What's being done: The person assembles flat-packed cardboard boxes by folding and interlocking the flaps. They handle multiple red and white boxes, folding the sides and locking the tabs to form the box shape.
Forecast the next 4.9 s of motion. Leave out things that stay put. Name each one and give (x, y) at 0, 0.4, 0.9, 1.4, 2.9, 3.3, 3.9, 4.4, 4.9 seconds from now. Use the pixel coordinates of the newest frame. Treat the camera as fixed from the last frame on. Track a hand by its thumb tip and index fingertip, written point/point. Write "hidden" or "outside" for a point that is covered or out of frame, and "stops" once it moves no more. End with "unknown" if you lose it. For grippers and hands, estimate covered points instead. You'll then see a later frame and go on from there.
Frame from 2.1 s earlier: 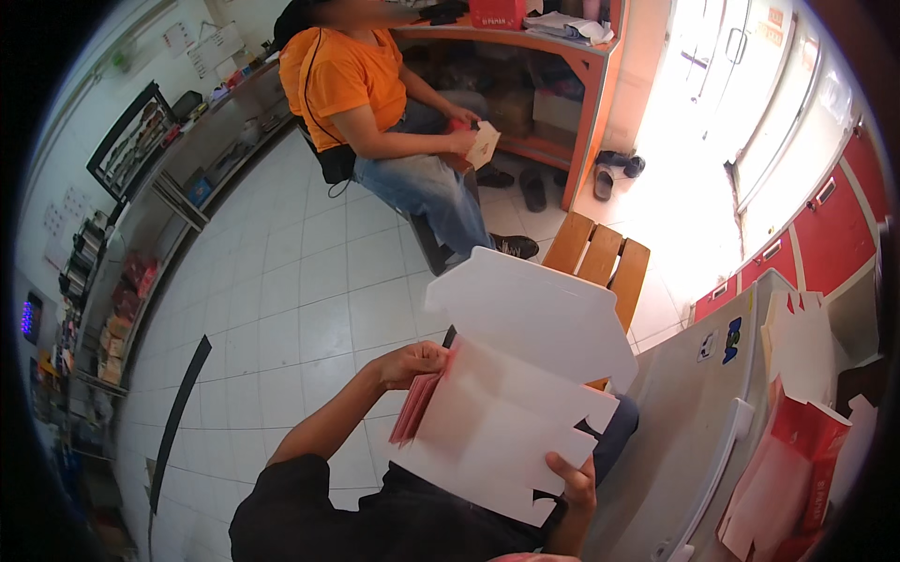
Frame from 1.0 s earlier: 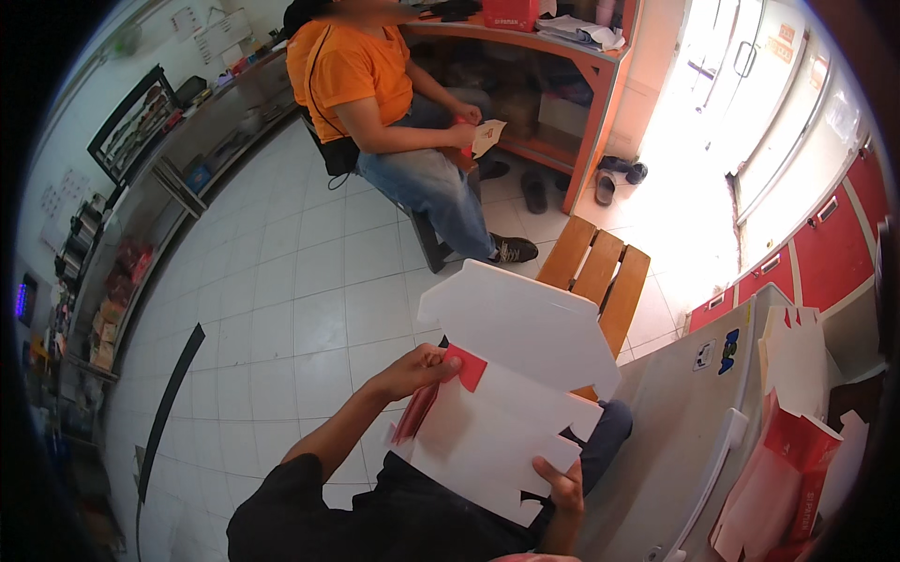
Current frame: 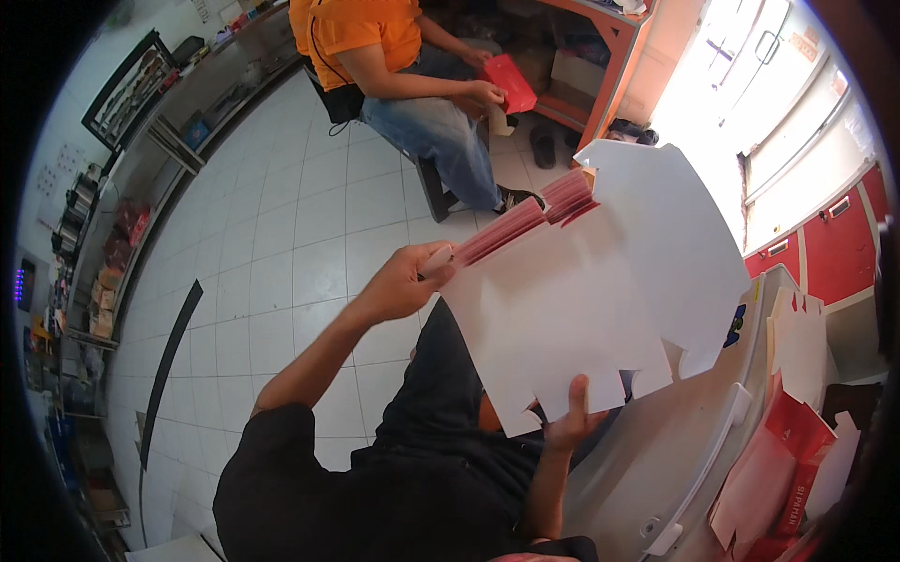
stack of red and white box blanks: (584, 288) (518, 301) (499, 311) (481, 307) (503, 324) (505, 321) stops
left hand: (463, 272)/(467, 259) (440, 264)/(436, 272) (447, 296)/(433, 298) (438, 296)/(430, 299) (414, 325)/(424, 329) (431, 342)/(435, 344) (426, 328)/(434, 337) (437, 340)/(436, 340) (429, 321)/(429, 328)
right hand: (582, 378)/(588, 358) (501, 372)/(514, 355) (470, 368)/(470, 358) (460, 365)/(455, 360) (526, 367)/(523, 360) (524, 364)/(522, 358) stops

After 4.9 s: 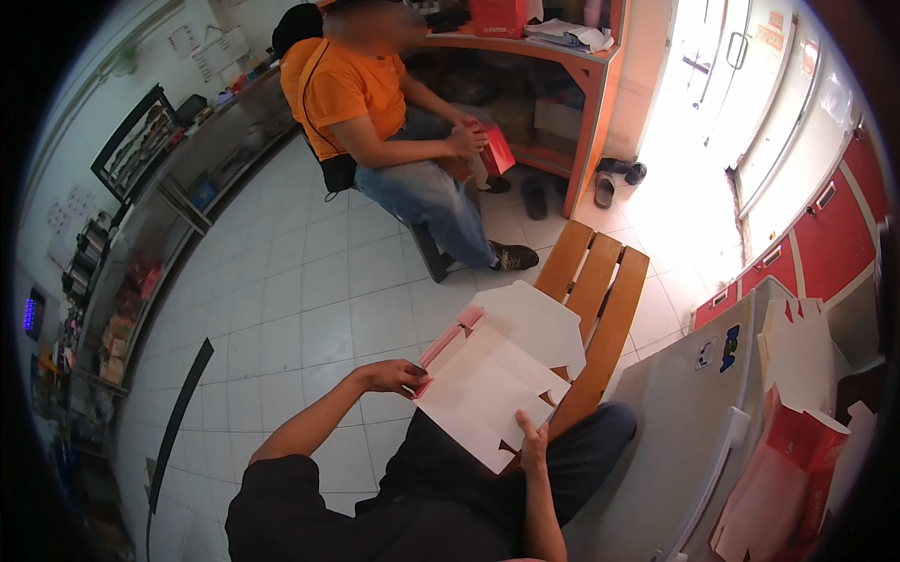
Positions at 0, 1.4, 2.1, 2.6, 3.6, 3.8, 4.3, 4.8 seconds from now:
stack of red and white box blanks: (502, 370) (503, 371) (499, 369) (496, 370) (491, 370) (494, 378) (469, 330) (496, 379)
left hand: (428, 380)/(430, 387) (453, 358)/(446, 361) (446, 360)/(430, 360) (434, 357)/(435, 358) (425, 376)/(434, 375) (422, 381)/(426, 389) (401, 363)/(413, 358) (409, 441)/(435, 393)
right hand: (520, 412)/(519, 405) (522, 412)/(522, 405) (504, 416)/(504, 407) (512, 411)/(512, 406) (547, 414)/(545, 402) (553, 402)/(552, 389) (541, 336)/(548, 329) (553, 372)/(555, 360)

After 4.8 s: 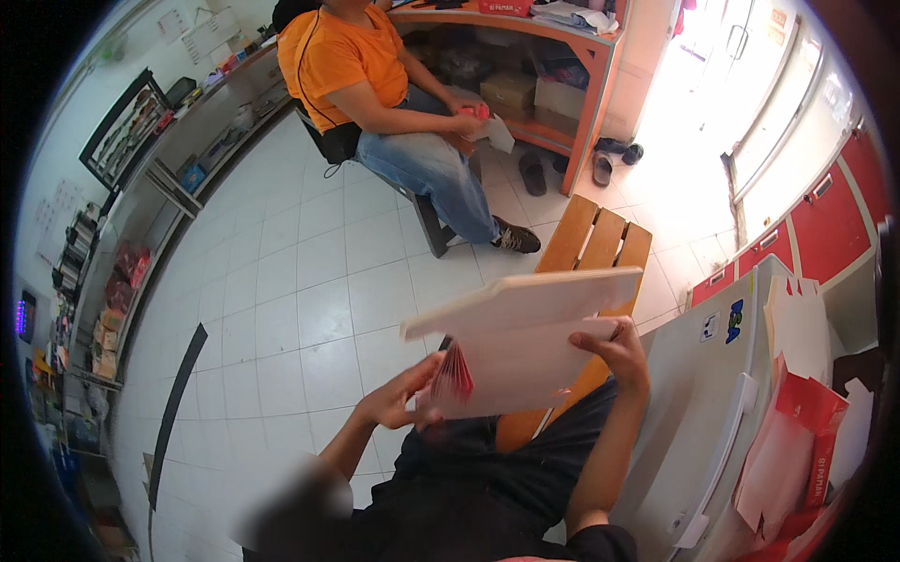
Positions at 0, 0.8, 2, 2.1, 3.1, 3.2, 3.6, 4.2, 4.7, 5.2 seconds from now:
stack of red and white box blanks: (517, 348) (492, 370) (493, 405) (495, 405) (484, 410) (465, 408) (406, 382) (400, 389) (391, 395) (394, 395)
left hand: (433, 416)/(455, 365) (424, 428)/(463, 374) (473, 313)/(504, 303) (473, 312)/(504, 302) (470, 297)/(508, 297) (458, 297)/(498, 298) (415, 291)/(445, 295) (410, 309)/(432, 316) (382, 305)/(399, 312) (378, 396)/(390, 402)
right hand: (573, 340)/(572, 329) (536, 334)/(539, 328) (475, 392)/(486, 367) (472, 397)/(482, 371) (565, 382)/(566, 374) (567, 382)/(565, 373) (520, 372)/(520, 357) (505, 374)/(507, 361) (488, 377)/(495, 374) (469, 402)/(483, 381)

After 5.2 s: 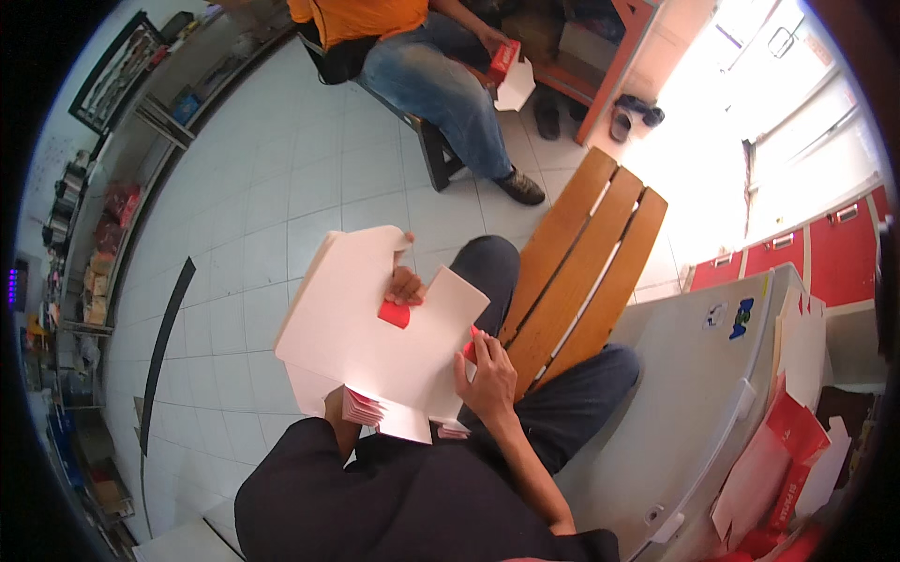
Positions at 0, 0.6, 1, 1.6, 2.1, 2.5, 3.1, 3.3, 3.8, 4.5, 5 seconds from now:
stack of red and white box blanks: (382, 337) (386, 324) (387, 358) (383, 361) (385, 353) (386, 354) (405, 338) (406, 328) (478, 300) (577, 263) (575, 268)
left hand: (365, 334)/(378, 341) (368, 316)/(381, 322) (392, 286)/(428, 286) (365, 300)/(422, 284) (357, 287)/(412, 271) (380, 278)/(433, 269) (427, 274)/(473, 273) (453, 264)/(490, 265) (485, 250)/(507, 255) (500, 236)/(494, 220) (542, 311)/(559, 294)
right hand: (461, 354)/(478, 333) (481, 330)/(478, 335) (501, 362)/(492, 351) (482, 365)/(482, 359) (479, 366)/(470, 367) (476, 359)/(467, 366) (491, 356)/(473, 369) (492, 358)/(475, 366) (553, 356)/(534, 361) (576, 326)/(561, 337) (536, 318)/(544, 299)

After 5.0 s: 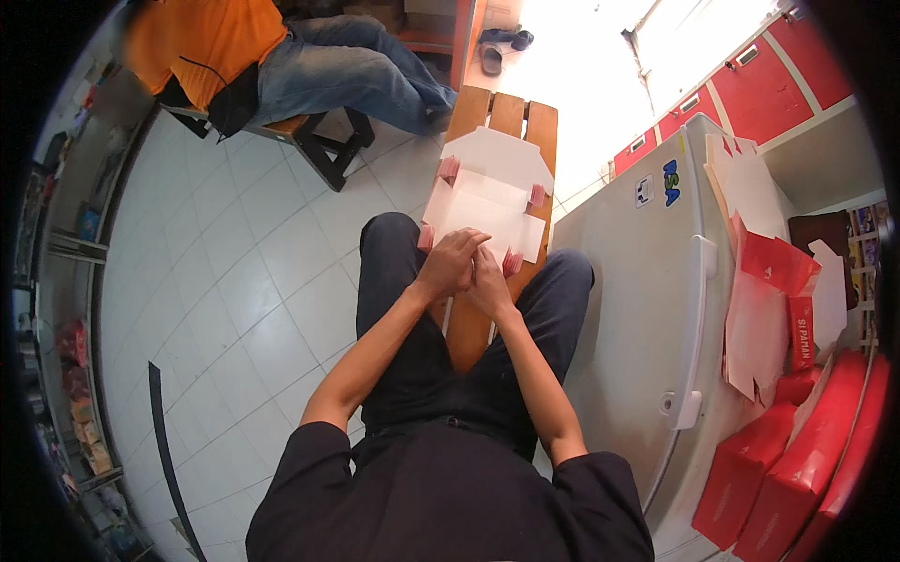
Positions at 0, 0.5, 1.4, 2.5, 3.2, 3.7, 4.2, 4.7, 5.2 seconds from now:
left hand: (471, 258)/(480, 234) (441, 260)/(445, 231) (444, 250)/(448, 242) (450, 230)/(444, 230) (448, 234)/(440, 238) (461, 233)/(451, 244) (470, 274)/(460, 249) (465, 256)/(462, 254) (470, 234)/(463, 237)
right hand: (470, 266)/(470, 246) (503, 277)/(502, 250) (511, 265)/(510, 244) (502, 240)/(506, 238) (510, 241)/(511, 241) (509, 237)/(504, 249) (491, 278)/(491, 258) (495, 263)/(497, 257) (496, 239)/(495, 241)

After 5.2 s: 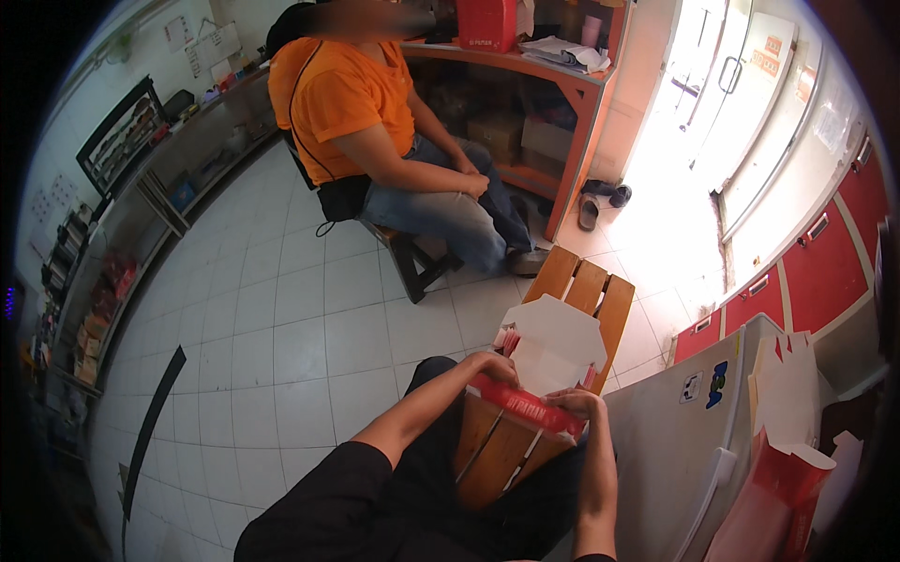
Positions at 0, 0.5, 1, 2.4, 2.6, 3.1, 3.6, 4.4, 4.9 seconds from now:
stack of red and white box blanks: (541, 365) (541, 374) (539, 371) (533, 379) (528, 378) (517, 412) (536, 372) (569, 333) (569, 333)
single red and white box blank: hidden hidden hidden hidden hidden (532, 366) (597, 355) (477, 398) (411, 368)
left hand: (519, 390)/(512, 389) (516, 392)/(508, 395) (514, 371)/(508, 369) (509, 435)/(495, 432) (515, 417)/(513, 423) (506, 421)/(502, 401) (524, 393)/(527, 389) (441, 420)/(452, 400) (467, 441)/(459, 403)
right hand: (542, 401)/(541, 401) (546, 404)/(536, 406) (543, 394)/(536, 399) (526, 415)/(532, 413) (523, 419)/(528, 418) (537, 402)/(542, 400) (620, 431)/(626, 426) (486, 479)/(491, 454) (469, 454)/(476, 430)

